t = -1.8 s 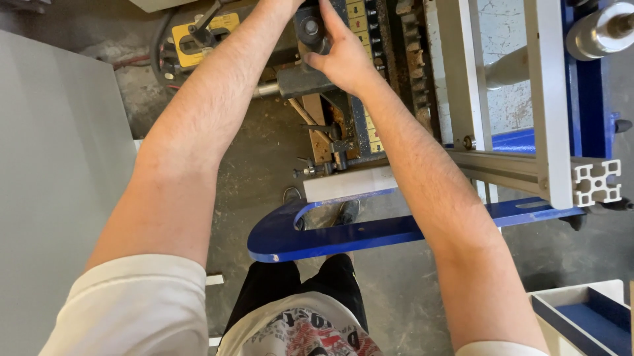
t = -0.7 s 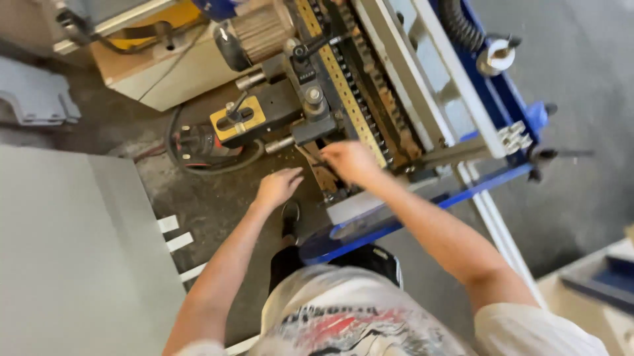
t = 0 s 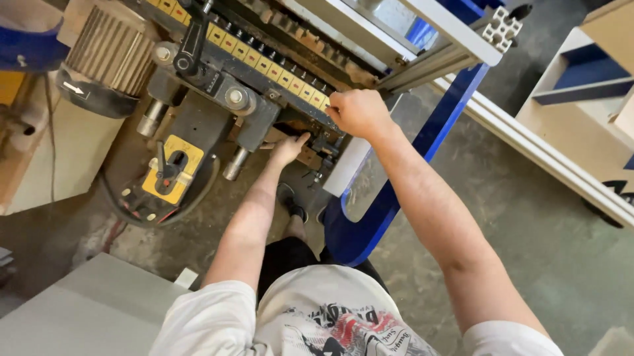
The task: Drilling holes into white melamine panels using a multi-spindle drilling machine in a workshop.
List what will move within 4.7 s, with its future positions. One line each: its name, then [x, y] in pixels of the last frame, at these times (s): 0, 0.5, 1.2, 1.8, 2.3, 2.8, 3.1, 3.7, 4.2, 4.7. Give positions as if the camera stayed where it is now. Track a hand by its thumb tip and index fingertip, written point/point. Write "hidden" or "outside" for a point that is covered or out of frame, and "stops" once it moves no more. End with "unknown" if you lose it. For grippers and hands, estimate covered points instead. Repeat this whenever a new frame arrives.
left hand: [312, 132]/[300, 150] [299, 146]/[290, 144] [289, 148]/[285, 147] [289, 141]/[284, 139] [293, 142]/[287, 138] [283, 142]/[281, 142] [293, 144]/[287, 139] [293, 147]/[287, 145] [284, 140]/[280, 144] [290, 147]/[288, 149]
right hand: [332, 110]/[341, 114] [328, 115]/[338, 119] [321, 115]/[332, 119] [316, 112]/[326, 117] [310, 113]/[320, 112] [311, 116]/[321, 116] [312, 114]/[322, 118] [311, 114]/[319, 116] [313, 116]/[322, 119] [315, 119]/[324, 121]

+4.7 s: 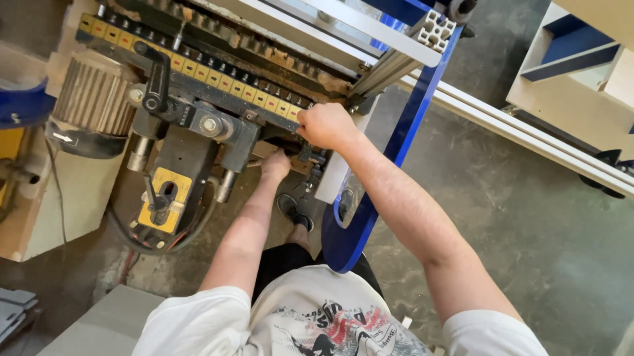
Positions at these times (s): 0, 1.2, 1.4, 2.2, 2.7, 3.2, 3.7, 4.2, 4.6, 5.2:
left hand: [285, 158]/[284, 159] [265, 57]/[251, 38] [294, 154]/[288, 145] [618, 298]/[596, 295] outside outside outside outside outside outside
right hand: [300, 130]/[309, 129] [301, 123]/[314, 123] [322, 141]/[329, 135] [593, 340]/[616, 310] outside outside outside outside [590, 34]/[582, 40] outside

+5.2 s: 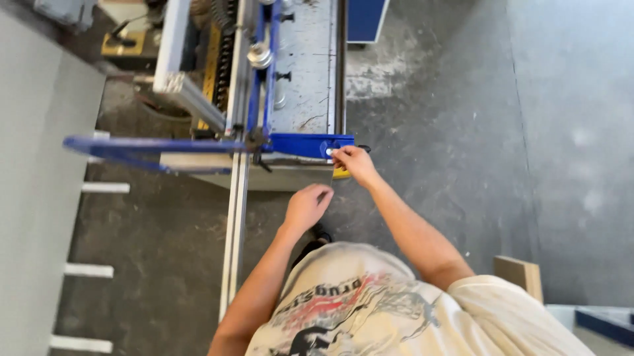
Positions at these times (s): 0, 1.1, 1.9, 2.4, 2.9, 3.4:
left hand: [330, 194]/[330, 192] [357, 111]/[335, 105] [360, 101]/[348, 101] [201, 15]/[177, 15] [190, 13]/[183, 31] [164, 20]/[159, 35]
right hand: [334, 152]/[334, 158] [334, 100]/[333, 105] [351, 42]/[351, 50] [260, 32]/[261, 35] [248, 44]/[261, 48] [247, 44]/[259, 50]

